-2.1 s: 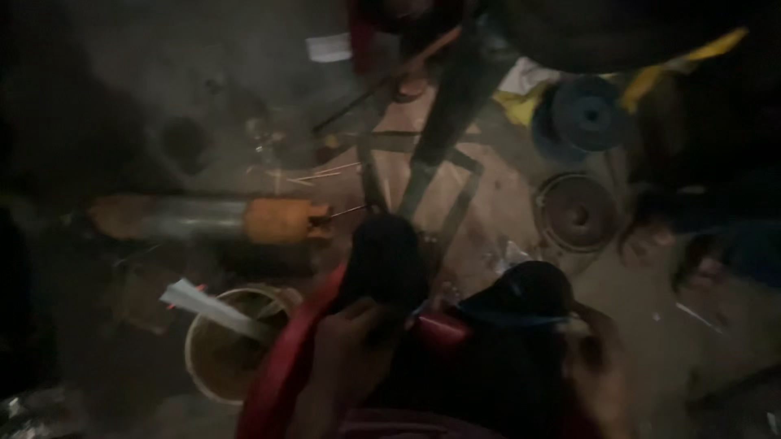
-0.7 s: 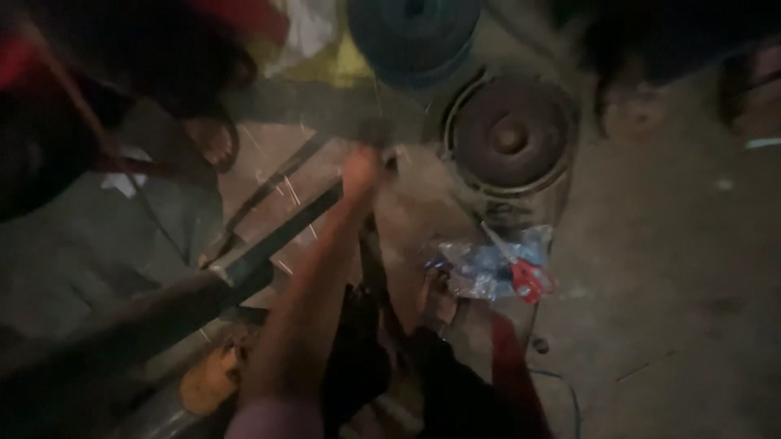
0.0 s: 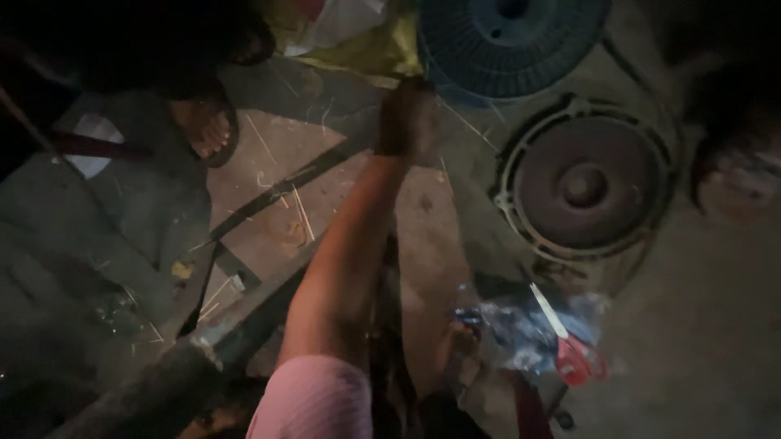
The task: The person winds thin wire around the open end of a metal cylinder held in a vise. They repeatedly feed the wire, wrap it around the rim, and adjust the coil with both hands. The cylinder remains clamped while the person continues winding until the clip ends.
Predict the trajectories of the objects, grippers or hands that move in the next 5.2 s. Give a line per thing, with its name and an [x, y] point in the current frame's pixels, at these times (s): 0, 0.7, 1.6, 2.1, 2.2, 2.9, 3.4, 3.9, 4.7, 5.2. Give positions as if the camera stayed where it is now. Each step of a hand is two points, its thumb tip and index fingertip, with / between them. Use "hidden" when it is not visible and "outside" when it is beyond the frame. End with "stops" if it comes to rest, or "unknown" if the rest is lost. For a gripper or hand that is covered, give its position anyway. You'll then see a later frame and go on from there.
bent white wire piece: [470, 124] hidden outside outside outside outside outside outside outside outside
left hand: [448, 88]/[440, 64] outside outside outside outside outside outside outside outside outside
right hand: [467, 295]/[469, 282] outside outside outside outside outside outside outside unknown

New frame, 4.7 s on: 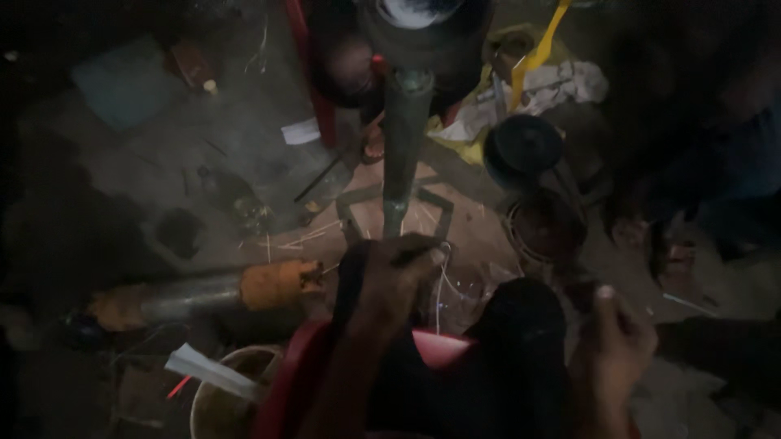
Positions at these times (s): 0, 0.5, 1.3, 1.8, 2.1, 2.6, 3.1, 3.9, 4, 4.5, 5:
blue plastic strip: hidden hidden [447, 359] [480, 325] [504, 300] [506, 283] [447, 218] [485, 227] [477, 229] [472, 222] [466, 215]
bent white wire piece: [443, 280] [451, 292] [442, 267] [444, 263] [445, 259] [448, 253] [427, 192] [378, 180] [373, 175] [435, 194] [437, 194]
left hand: [439, 256]/[445, 248] [455, 270]/[464, 262] [436, 232]/[458, 233] [405, 225]/[414, 225] [455, 284]/[451, 274] [466, 261]/[462, 251] [439, 200]/[436, 195] [395, 175]/[391, 169] [387, 168]/[384, 164] [428, 206]/[434, 192] [447, 192]/[444, 178]
right hand: [585, 283]/[569, 303] [455, 285]/[451, 281] [448, 304]/[445, 306] [470, 307]/[462, 309] [520, 311]/[513, 301] [522, 304]/[510, 309] [445, 254]/[428, 248] [534, 267]/[522, 265] [524, 273]/[521, 281] [582, 199]/[578, 190] [478, 217]/[465, 219]

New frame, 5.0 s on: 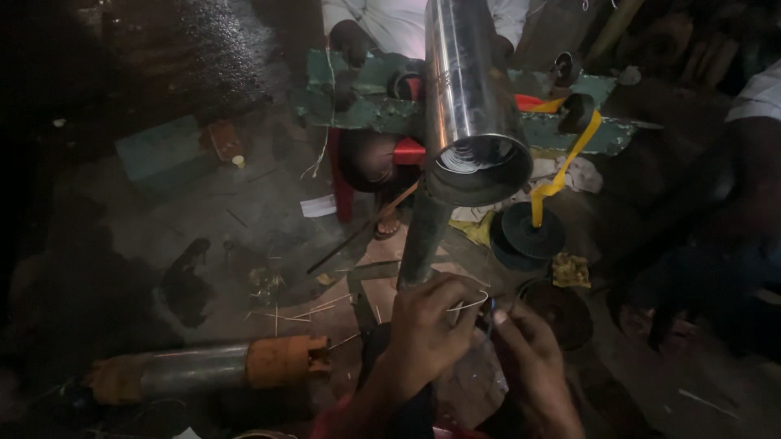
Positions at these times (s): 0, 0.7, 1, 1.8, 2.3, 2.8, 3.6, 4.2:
blue plastic strip: [489, 315] [474, 301] [481, 305] [480, 312] [493, 313] [436, 348] [443, 294] [497, 282]
bent white wire piece: [470, 304] [446, 285] [443, 283] [446, 314] [448, 332] [444, 283] [447, 230] [470, 232]
left hand: [478, 302]/[477, 290] [456, 285]/[452, 279] [462, 288]/[453, 279] [464, 295]/[464, 288] [452, 292]/[455, 285] [436, 267]/[449, 252] [435, 242]/[443, 225] [420, 191]/[399, 100]
right hand: [501, 318]/[488, 318] [482, 325]/[478, 318] [491, 332]/[485, 332] [489, 334]/[482, 330] [497, 330]/[490, 336] [459, 355]/[454, 356] [517, 325]/[501, 302] [545, 283]/[537, 281]

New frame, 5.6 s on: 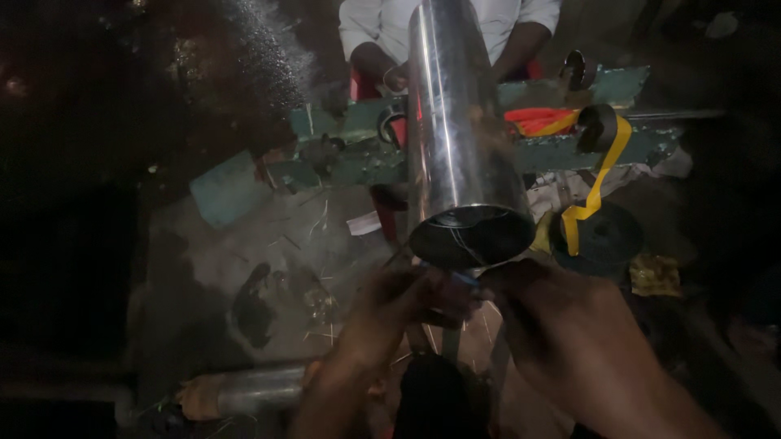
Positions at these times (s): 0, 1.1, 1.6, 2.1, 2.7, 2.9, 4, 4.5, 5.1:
blue plastic strip: [467, 282] [509, 230] [506, 233] [544, 332] [586, 357] [584, 358] [552, 430] [564, 424] [515, 404]
bent white wire piece: [463, 241] [472, 266] [472, 272] [474, 283] stops
red-handled scissors: hidden hidden hidden hidden hidden hidden outside outside [635, 433]
left hand: [434, 271]/[457, 273] [483, 265]/[489, 260] [492, 256]/[510, 274] [499, 353]/[515, 327] [459, 384]/[467, 369] [432, 383]/[442, 368] outside outside [509, 430]/[503, 422]
right hand: [510, 316]/[494, 284] [562, 275]/[557, 250] [560, 288]/[544, 243] [586, 370]/[581, 352] [737, 368]/[726, 364] [751, 362]/[746, 354] outside outside outside/[650, 430]

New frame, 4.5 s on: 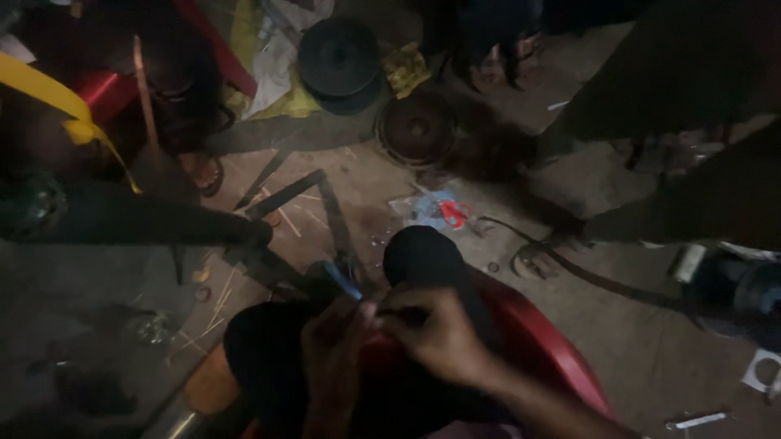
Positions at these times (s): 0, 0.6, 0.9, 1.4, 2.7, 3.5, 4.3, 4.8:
blue plastic strip: [345, 283] [339, 275] [321, 311] hidden hidden hidden [330, 287] [331, 303]
red-handled scissors: [445, 209] [447, 208] [440, 205] [456, 208] [352, 203] [446, 209] hidden hidden
left hand: [369, 305]/[378, 293] [343, 301]/[339, 297] [313, 334]/[309, 330] [331, 279]/[325, 266] [336, 298]/[336, 275] [326, 341]/[323, 319] [219, 305]/[215, 292] [317, 301]/[315, 285]
right hand: [384, 322]/[376, 310] [453, 213]/[452, 199] [442, 213]/[449, 184] [472, 227]/[467, 207] [369, 286]/[360, 263] [438, 210]/[438, 202] [403, 288]/[401, 293] [319, 254]/[313, 249]

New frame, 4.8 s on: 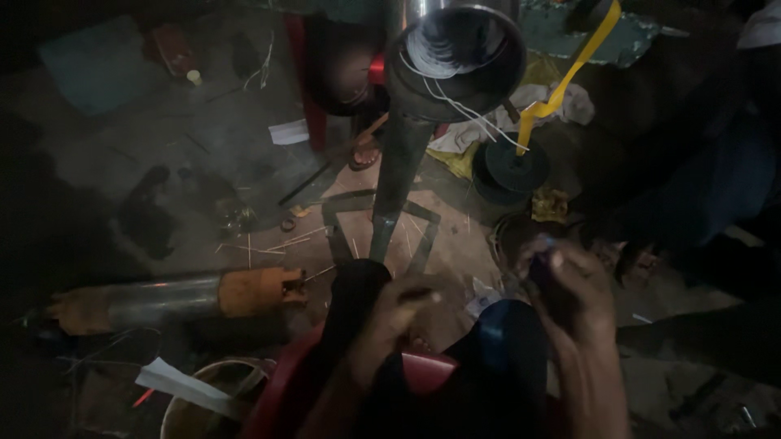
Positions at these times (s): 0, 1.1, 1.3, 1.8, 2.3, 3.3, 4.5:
blue plastic strip: [519, 293] [510, 337] [475, 262] [472, 256] [470, 262] [501, 213] [457, 65]
left hand: [435, 293]/[437, 282] [474, 263]/[480, 251] [474, 261]/[475, 250] [467, 258]/[468, 249] [466, 261]/[467, 249] [439, 181]/[438, 174] [429, 146]/[420, 136]
right hand: [554, 256]/[534, 252] [490, 265]/[470, 271] [483, 268]/[463, 272] [483, 264]/[472, 263] [471, 267]/[472, 267] [544, 237]/[548, 230] [522, 104]/[546, 91]

